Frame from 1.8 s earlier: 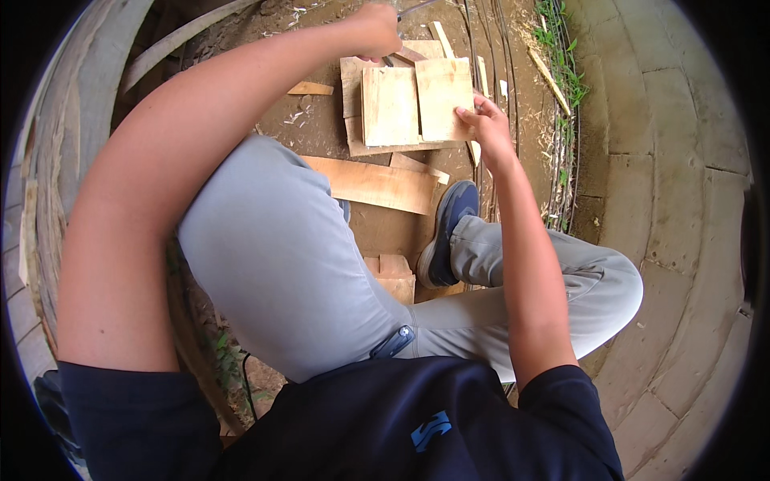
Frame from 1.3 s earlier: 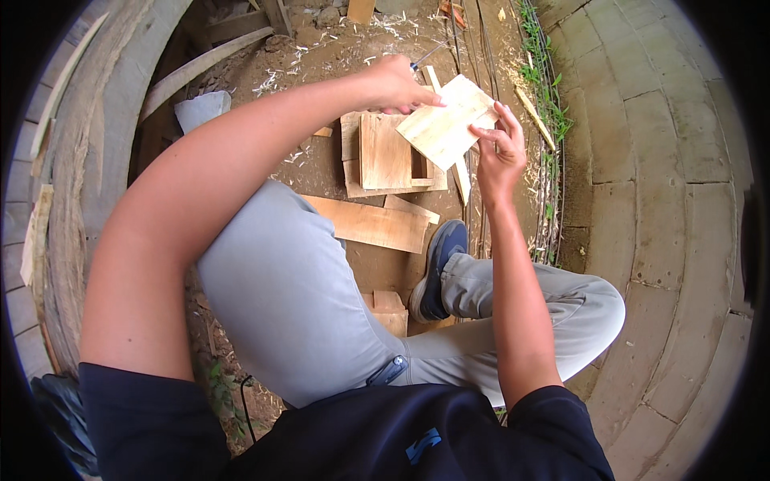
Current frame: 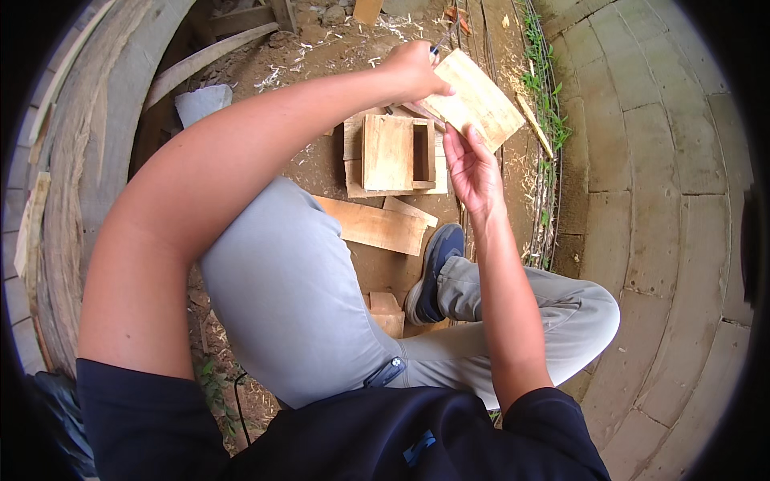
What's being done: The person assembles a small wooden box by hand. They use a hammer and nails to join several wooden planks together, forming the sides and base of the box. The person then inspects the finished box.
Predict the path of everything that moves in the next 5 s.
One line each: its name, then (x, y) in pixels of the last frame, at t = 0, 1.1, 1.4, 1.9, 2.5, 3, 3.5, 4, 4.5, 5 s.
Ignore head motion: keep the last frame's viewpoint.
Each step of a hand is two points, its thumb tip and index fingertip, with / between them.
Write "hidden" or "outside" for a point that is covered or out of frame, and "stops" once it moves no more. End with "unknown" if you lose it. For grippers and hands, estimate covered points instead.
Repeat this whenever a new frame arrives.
small thin wooden panel: (472, 101) (434, 155) (431, 155) (429, 155) (430, 154) (480, 150) (437, 164) (431, 158) stops
curved knife with wooden handle: (436, 49) (412, 51) (404, 78) (405, 111) (407, 112) (396, 109) (398, 116) stops
left hand: (454, 94)/(429, 76) (410, 88)/(397, 68) (408, 113)/(395, 98) (414, 157)/(393, 125) (409, 158)/(391, 123) (409, 123)/(388, 123) (407, 155)/(392, 126) (407, 156)/(391, 126) (413, 164)/(393, 126) (410, 163)/(391, 124)
right hand: (476, 127)/(467, 123) (435, 156)/(445, 139) (433, 156)/(448, 140) (429, 157)/(446, 146) (419, 169)/(444, 159) (509, 138)/(515, 133) (430, 132)/(444, 123) (424, 123)/(440, 113) (426, 127)/(451, 119) (424, 146)/(438, 132)

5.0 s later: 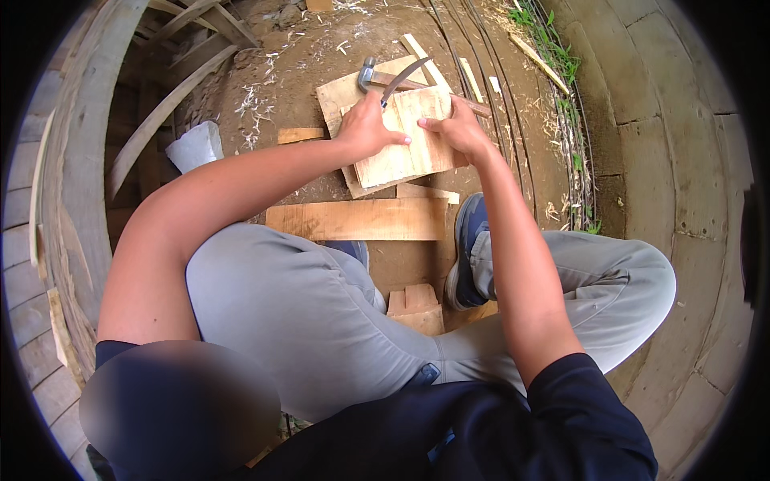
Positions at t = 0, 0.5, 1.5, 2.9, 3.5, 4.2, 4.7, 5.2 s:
small open wooden box: (386, 154) (385, 153) (383, 142) (401, 67) hidden hidden hidden hidden
small thin wooden panel: (431, 132) (429, 133) (432, 132) (474, 71) hidden hidden (713, 100) (691, 55)
curved knife with wooden handle: (386, 96) (381, 93) (335, 108) hidden (323, 129) stops
left hand: (408, 143)/(377, 107) (403, 133)/(375, 106) (338, 122)/(324, 117) (382, 109)/(340, 40) unknown
right hand: (419, 120)/(432, 100) (417, 119)/(434, 102) (422, 127)/(424, 120) (462, 66)/(468, 36) (674, 197)/(731, 317) unknown

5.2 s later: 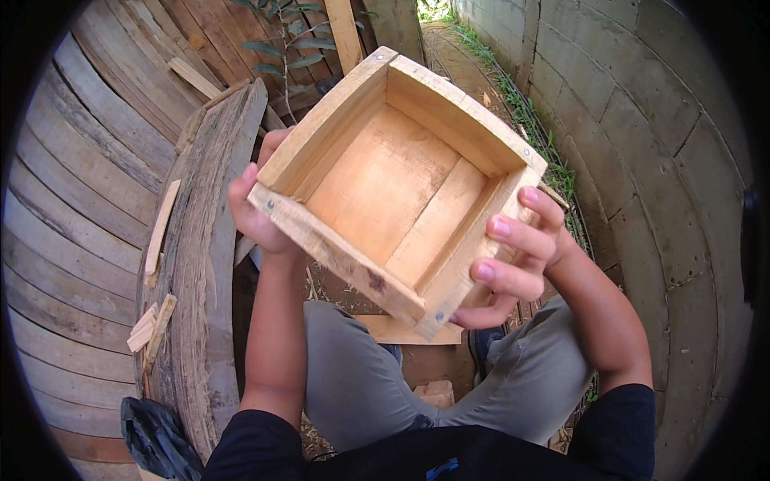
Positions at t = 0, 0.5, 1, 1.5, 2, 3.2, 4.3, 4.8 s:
small open wooden box: (397, 192) (392, 214) (418, 159) (400, 133) (388, 152) (418, 177) stops
small thin wooden panel: (438, 222) (464, 256) (518, 152) (467, 82) (515, 118) (488, 177) (495, 174) (495, 169)
left hand: (231, 172)/(293, 134) (362, 190)/(372, 171) (377, 179)/(400, 168) (365, 166)/(386, 154) (347, 165)/(332, 122) (379, 178)/(372, 141) (380, 172)/(375, 143) (379, 176)/(380, 160)
right hand: (444, 277)/(450, 305) (455, 242)/(454, 258) (497, 143)/(541, 109) (511, 125)/(466, 110) (552, 106)/(547, 102) (486, 135)/(464, 135) (480, 122)/(463, 137) (470, 135)/(473, 134)

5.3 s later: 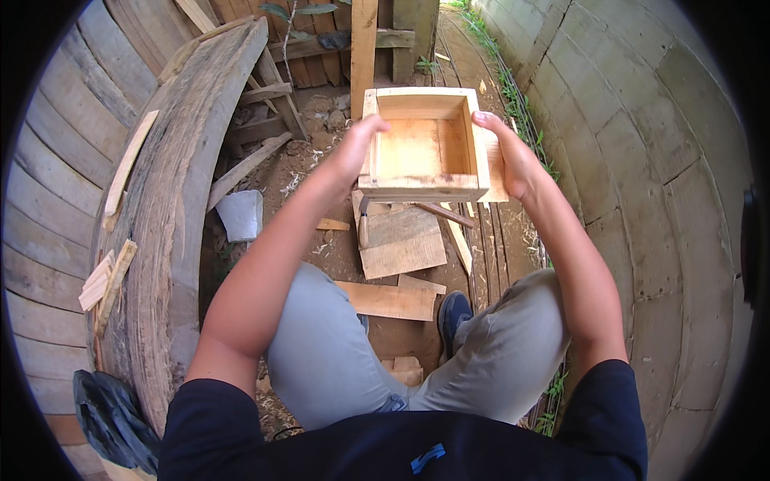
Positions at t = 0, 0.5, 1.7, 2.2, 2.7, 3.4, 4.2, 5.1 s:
small open wooden box: (422, 144) (461, 78) (484, 69) (434, 113) (412, 90) (394, 89) (428, 131) (417, 118)
small thin wooden panel: (492, 164) (507, 150) (507, 135) (506, 150) (493, 79) (479, 124) (494, 153) (489, 125)
left hand: (383, 120)/(393, 124) (360, 77)/(379, 61) (443, 114)/(383, 31) (398, 104)/(389, 103) (372, 101)/(386, 106) (356, 106)/(352, 101) (394, 135)/(396, 127) (383, 112)/(393, 122)
right hand: (474, 115)/(466, 121) (516, 81)/(481, 88) (511, 93)/(470, 98) (494, 93)/(512, 85) (511, 104)/(482, 74) (510, 119)/(515, 111) (495, 106)/(484, 112) (507, 98)/(469, 98)

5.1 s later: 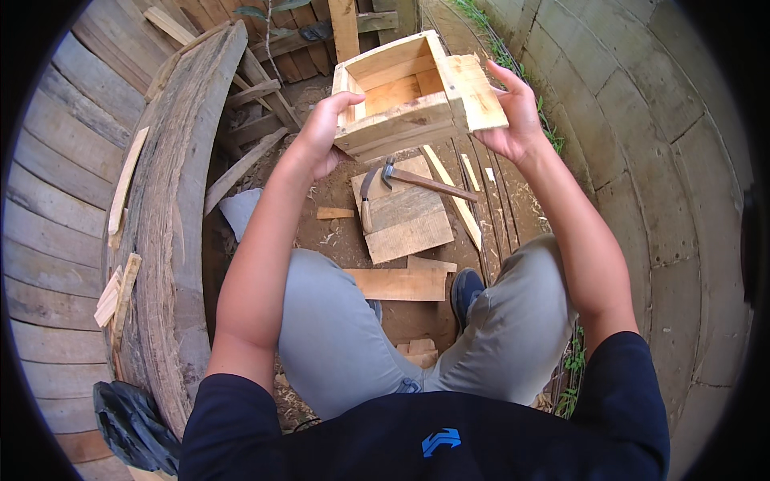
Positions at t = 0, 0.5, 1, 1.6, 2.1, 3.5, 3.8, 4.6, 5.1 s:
small open wooden box: (397, 96) (394, 107) (425, 158) (413, 236) (418, 237) (408, 236) (407, 238) (405, 226) (404, 224)
small thin wooden panel: (474, 94) (465, 98) (485, 153) (456, 228) (461, 229) (463, 236) (461, 237) (514, 197) (461, 211)
left hand: (361, 95)/(375, 104) (359, 98)/(378, 110) (400, 173)/(399, 178) (392, 242)/(387, 237) (394, 241)/(387, 235) (393, 218)/(388, 192) (391, 215)/(388, 195) (383, 211)/(385, 205) (382, 214)/(383, 208)
right hand: (489, 64)/(450, 69) (474, 74)/(443, 80) (487, 142)/(461, 146) (459, 223)/(446, 219) (455, 235)/(450, 224) (453, 253)/(446, 223) (452, 251)/(445, 223) (506, 204)/(509, 193) (459, 224)/(454, 201)

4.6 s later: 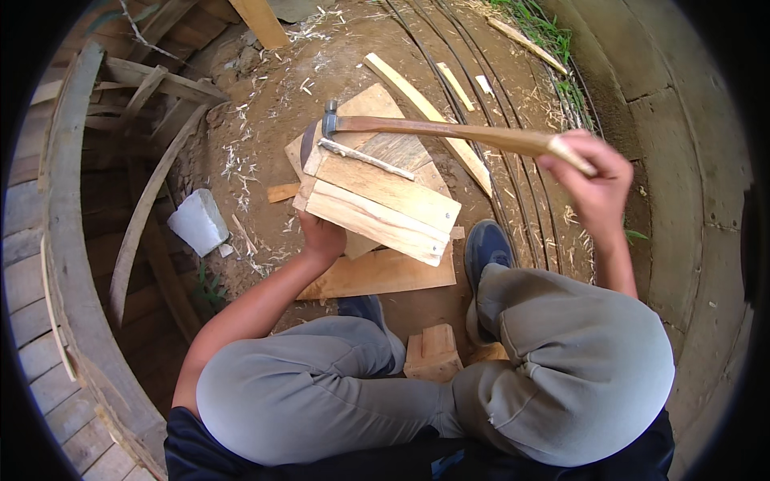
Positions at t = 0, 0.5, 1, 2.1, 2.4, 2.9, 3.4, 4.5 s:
small open wooden box: (378, 202) (376, 198) (387, 212) (397, 187) (406, 186) stops
small thin wooden panel: (556, 149) (462, 185) (480, 207) (472, 162) (476, 173) stops
left hand: (337, 192)/(339, 179) (338, 196)/(338, 183) (353, 202)/(352, 186) (366, 186)/(368, 200) (371, 195)/(372, 201) (379, 200)/(380, 206) stops
right hand: (542, 160)/(545, 141) (463, 209)/(446, 166) (469, 241)/(435, 175) (476, 180)/(460, 142) (471, 163)/(454, 143) (472, 174)/(462, 156) (468, 171)/(458, 151) (466, 168)/(459, 150)

